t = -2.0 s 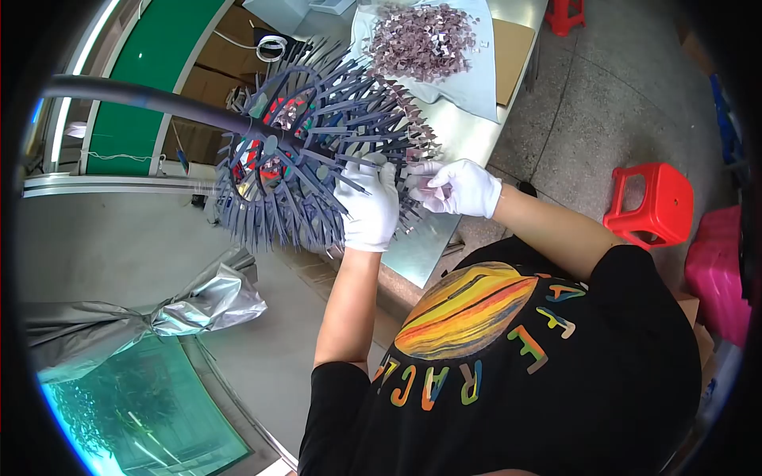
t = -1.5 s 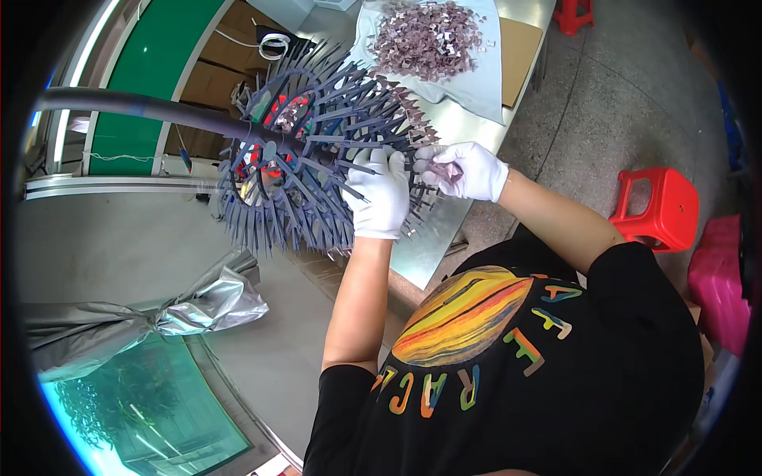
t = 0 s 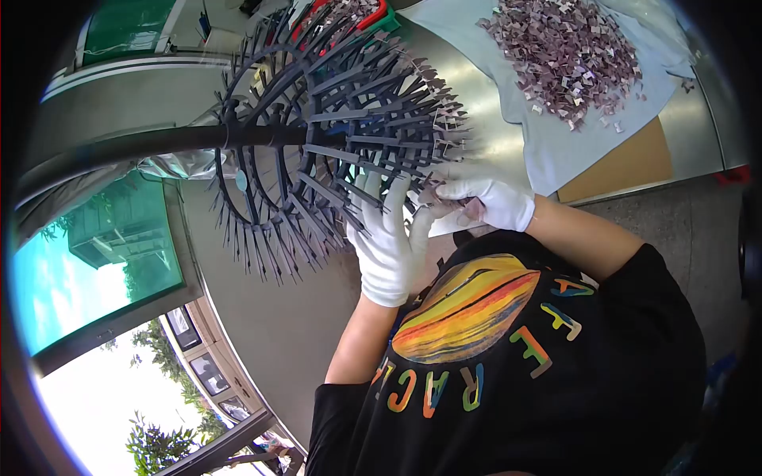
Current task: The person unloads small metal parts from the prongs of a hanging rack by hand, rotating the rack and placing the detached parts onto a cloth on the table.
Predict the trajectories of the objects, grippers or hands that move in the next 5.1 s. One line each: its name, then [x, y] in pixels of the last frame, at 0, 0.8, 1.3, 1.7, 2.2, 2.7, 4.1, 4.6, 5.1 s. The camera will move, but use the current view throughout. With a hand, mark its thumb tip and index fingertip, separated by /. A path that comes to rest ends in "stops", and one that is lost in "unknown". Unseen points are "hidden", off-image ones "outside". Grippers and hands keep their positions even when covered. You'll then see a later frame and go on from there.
handful of small pinkish metal parts: [469, 207] [559, 103] hidden hidden hidden hidden hidden hidden hidden
handful of small pinkish metal parts: hidden hidden hidden hidden hidden hidden [475, 162] [477, 144] [481, 197]
left hand: [417, 205]/[405, 177] [407, 175]/[400, 166] [415, 159]/[412, 159] [417, 175]/[416, 173] [445, 192]/[429, 162] [430, 162]/[420, 151] [424, 150]/[416, 147] [438, 128]/[429, 128] [450, 179]/[449, 179]
right hand: [443, 188]/[425, 181] [549, 87]/[544, 84] [547, 84]/[535, 74] [446, 178]/[431, 171] [452, 152]/[429, 149] [442, 129]/[426, 152] [463, 136]/[452, 133] [450, 116]/[445, 123] [467, 172]/[458, 178]

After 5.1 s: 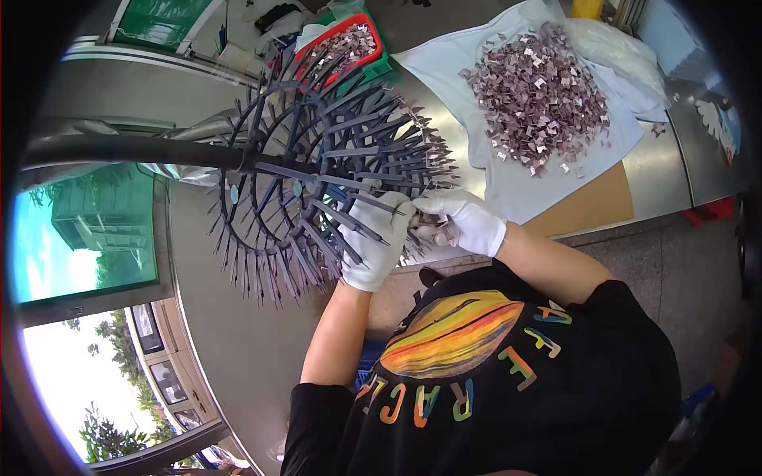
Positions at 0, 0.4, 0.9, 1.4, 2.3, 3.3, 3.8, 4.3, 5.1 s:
dark pronged hanging rack: [324, 169] [325, 174] [317, 177] [317, 182] [288, 209] [314, 189] [317, 182] [321, 183] [324, 178]
handful of small pinkish metal parts: [433, 224] [450, 229] [452, 234] [451, 234] [453, 228] [470, 205] [460, 199] [461, 224] hidden
left hand: [407, 205]/[407, 206] [400, 220]/[397, 209] [404, 211]/[398, 208] [406, 215]/[405, 217] [393, 232]/[379, 221] [448, 251]/[426, 209] [426, 189]/[423, 186] [419, 212]/[419, 205] [452, 243]/[426, 199]
right hand: [422, 202]/[416, 207] [440, 205]/[427, 207] [445, 211]/[425, 208] [445, 215]/[423, 214] [449, 211]/[436, 210] [469, 187]/[441, 178] [448, 178]/[434, 181] [446, 206]/[435, 203] [553, 66]/[551, 57]

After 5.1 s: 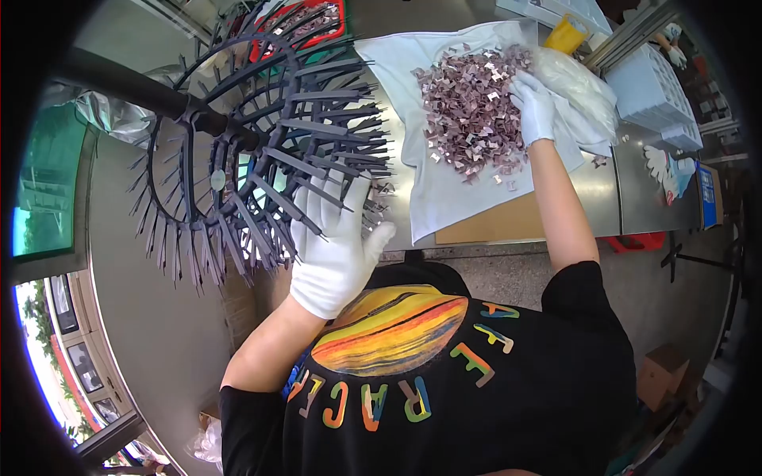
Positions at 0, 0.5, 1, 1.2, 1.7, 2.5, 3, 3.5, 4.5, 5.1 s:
dark pronged hanging rack: [260, 143] [257, 149] [245, 156] [237, 161] [189, 210] [104, 255] [170, 174] [222, 149] [302, 121] [274, 120]
left hand: [384, 233]/[365, 182] [360, 187]/[355, 181] [367, 206]/[351, 185] [373, 271]/[366, 244] [247, 292]/[241, 288] [178, 243]/[183, 237] [196, 203]/[209, 201] unknown
right hand: [514, 83]/[514, 75] [383, 176]/[368, 177] [473, 108]/[465, 103] [495, 82]/[498, 75] unknown

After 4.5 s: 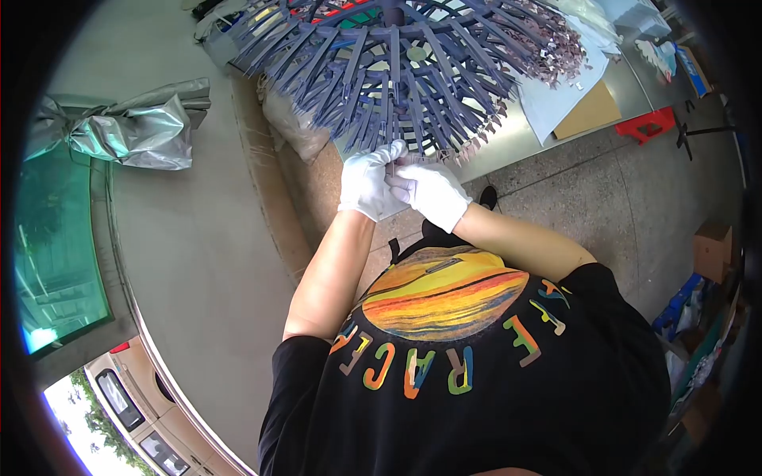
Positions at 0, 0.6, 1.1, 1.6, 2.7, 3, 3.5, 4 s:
dark pronged hanging rack: [395, 59] [365, 63] [362, 64] [375, 52] [352, 51] [363, 47] [382, 43] [366, 50]
handful of small pinkish metal parts: hidden hidden hidden hidden hidden [432, 194] [490, 190] [470, 179]
left hand: [398, 146]/[399, 147] [374, 164]/[379, 166] [370, 162]/[375, 164] [411, 194]/[417, 172] [420, 168]/[420, 145] [428, 160]/[415, 151] [468, 139]/[463, 129] [459, 146]/[453, 143]
right hand: [403, 168]/[394, 161] [376, 194]/[369, 182] [381, 195]/[371, 190] [435, 191]/[416, 162] [427, 193]/[416, 168] [433, 179]/[419, 171] [489, 172]/[481, 158] [466, 168]/[458, 155]

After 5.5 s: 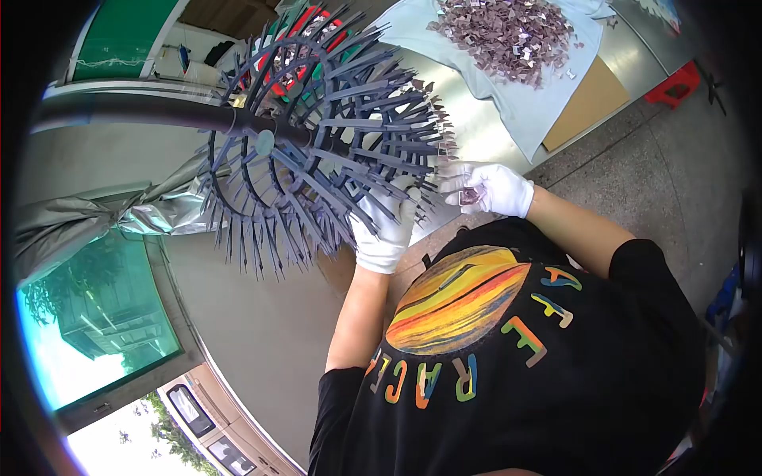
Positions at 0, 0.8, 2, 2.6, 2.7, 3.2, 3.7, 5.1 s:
dark pronged hanging rack: [319, 140] [323, 153] [322, 152] [332, 149] [330, 154] [338, 152] stops
handful of small pinkish metal parts: [469, 195] [467, 206] [465, 169] [473, 170] [475, 168] [504, 139] hidden hidden
left hand: [417, 192]/[404, 178] [415, 193]/[410, 190] [425, 165]/[419, 165] [470, 192]/[442, 160] [447, 166]/[425, 153] [430, 176]/[427, 176] [435, 182]/[430, 168] [446, 178]/[440, 180]
right hand: [465, 183]/[442, 176] [466, 191]/[443, 189] [448, 162]/[436, 160] [451, 161]/[435, 161] [452, 158]/[437, 158] [490, 123]/[483, 127] [506, 17]/[504, 14] [469, 184]/[448, 180]

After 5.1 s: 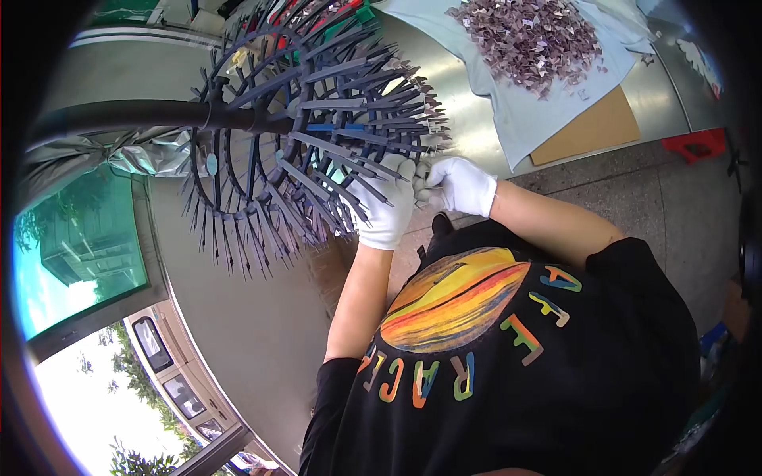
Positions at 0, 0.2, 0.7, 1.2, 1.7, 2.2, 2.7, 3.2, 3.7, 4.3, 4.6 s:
dark pronged hanging rack: [307, 125] [309, 131] [301, 136] [316, 140] [314, 138] [315, 137] [318, 133] [317, 138] [318, 136] stops
handful of small pinkish metal parts: hidden hidden hidden [444, 191] [435, 203] [438, 219] [447, 199] [458, 209] [461, 209] [453, 198] [455, 216]
left hand: [406, 169]/[401, 170] [397, 181]/[392, 177] [402, 172]/[399, 174] [427, 205]/[417, 175] [404, 182]/[403, 183] [397, 194]/[398, 194] [412, 176]/[407, 172] [404, 190]/[402, 184] [409, 180]/[406, 180] [421, 180]/[419, 177] [402, 195]/[401, 184]
right hand: [431, 179]/[411, 171] [445, 188]/[424, 180] [429, 187]/[418, 182] [426, 176]/[412, 169] [423, 198]/[412, 192] [420, 212]/[410, 207] [439, 190]/[417, 177] [451, 202]/[433, 197] [449, 195]/[435, 193] [431, 188]/[426, 184] [436, 210]/[428, 208]

